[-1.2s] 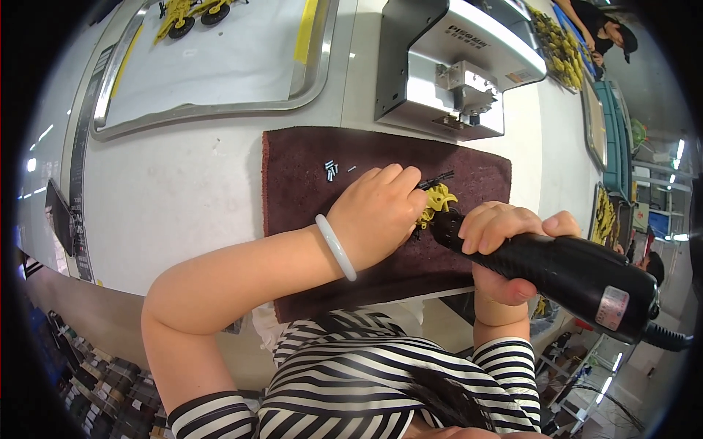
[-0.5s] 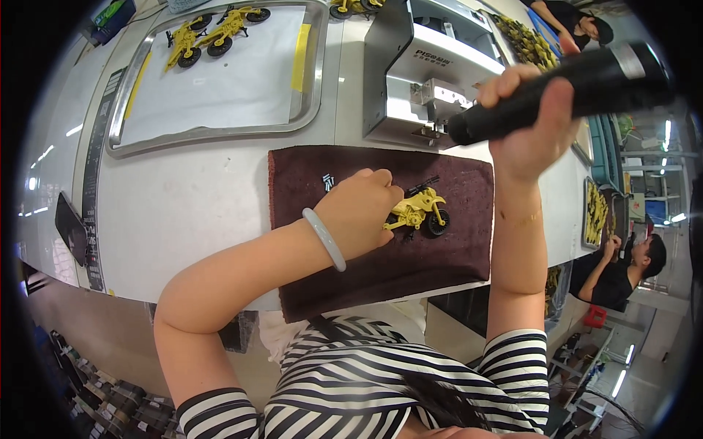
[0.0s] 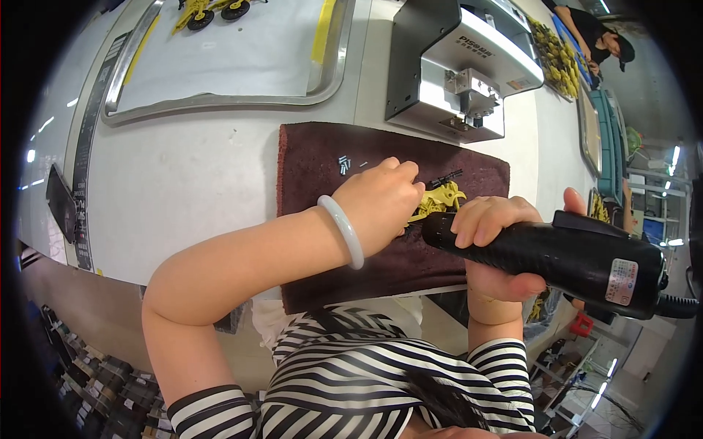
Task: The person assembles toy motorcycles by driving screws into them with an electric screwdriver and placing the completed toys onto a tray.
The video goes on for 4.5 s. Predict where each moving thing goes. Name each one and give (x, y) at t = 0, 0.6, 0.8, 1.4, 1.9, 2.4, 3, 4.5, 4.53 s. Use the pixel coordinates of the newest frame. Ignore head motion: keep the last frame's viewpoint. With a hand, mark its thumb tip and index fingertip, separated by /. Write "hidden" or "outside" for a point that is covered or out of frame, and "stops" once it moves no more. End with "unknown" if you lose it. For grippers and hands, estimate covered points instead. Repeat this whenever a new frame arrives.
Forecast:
black electric screwdriver: (544, 255) (531, 274) (607, 208) (587, 177) (583, 216) (582, 236) (555, 183) (518, 146) (515, 141)
yellow toy motorcycle: (431, 203) (430, 201) (436, 206) (429, 207) (427, 209) (430, 208) (428, 210) (391, 248) (352, 262)
left hand: (393, 225)/(416, 189) (393, 221)/(417, 190) (397, 223)/(417, 190) (397, 224)/(403, 183) (427, 213)/(424, 199) (435, 220)/(427, 209) (407, 220)/(406, 188) (373, 257)/(377, 231) (330, 272)/(331, 245)
right hand: (535, 304)/(555, 179) (485, 317)/(519, 203) (627, 249)/(634, 137) (617, 206)/(602, 101) (622, 263)/(618, 153) (619, 294)/(628, 175) (554, 210)/(544, 100) (535, 136)/(521, 135) (532, 133)/(519, 132)

